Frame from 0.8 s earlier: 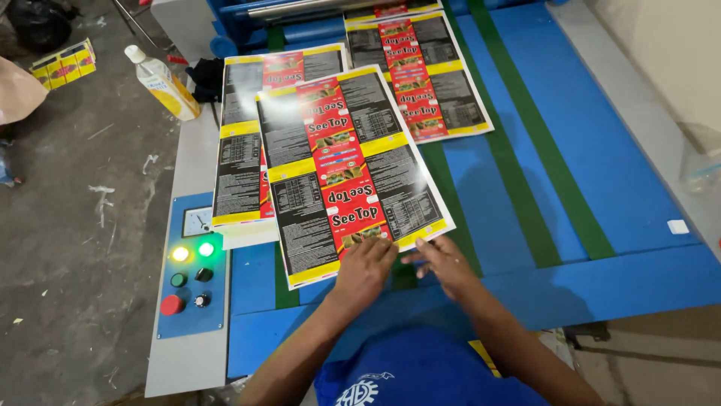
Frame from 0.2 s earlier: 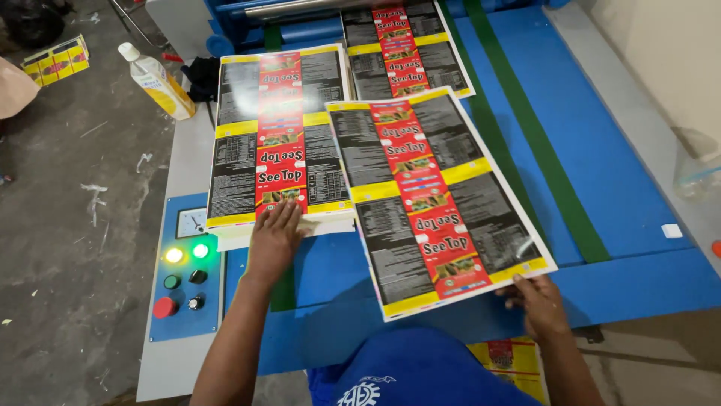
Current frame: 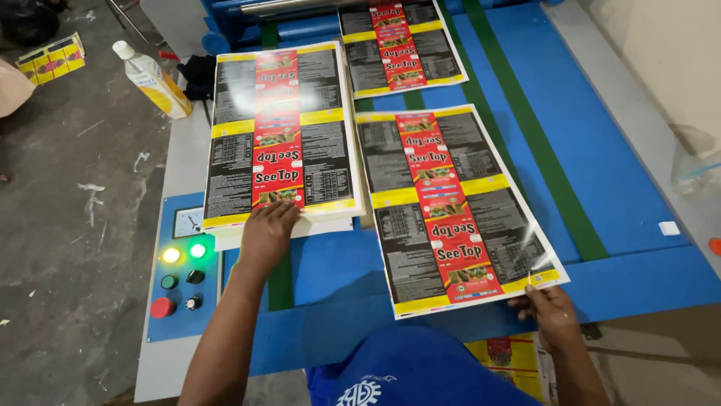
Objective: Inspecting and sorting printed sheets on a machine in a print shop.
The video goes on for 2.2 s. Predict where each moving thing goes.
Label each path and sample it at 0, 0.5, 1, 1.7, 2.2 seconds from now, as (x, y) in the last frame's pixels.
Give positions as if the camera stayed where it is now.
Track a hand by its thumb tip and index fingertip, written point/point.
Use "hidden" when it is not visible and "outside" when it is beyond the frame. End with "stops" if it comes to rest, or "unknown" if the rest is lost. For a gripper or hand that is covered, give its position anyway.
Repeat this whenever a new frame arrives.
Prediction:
printed See Top label sheet: (448, 203) (432, 165) (422, 123) (399, 19) (399, 19)
printed See Top label sheet: (278, 126) (276, 123) (271, 126) (262, 100) (424, 144)
printed See Top label sheet: hidden hidden hidden (311, 136) (292, 137)
left hand: (293, 217)/(294, 206) (292, 214)/(294, 213) (298, 216)/(291, 218) (268, 172)/(269, 165) (366, 222)/(361, 200)
right hand: (529, 288)/(521, 284) (509, 234)/(503, 228) (493, 189)/(490, 182) (442, 157)/(441, 151) (487, 228)/(485, 228)

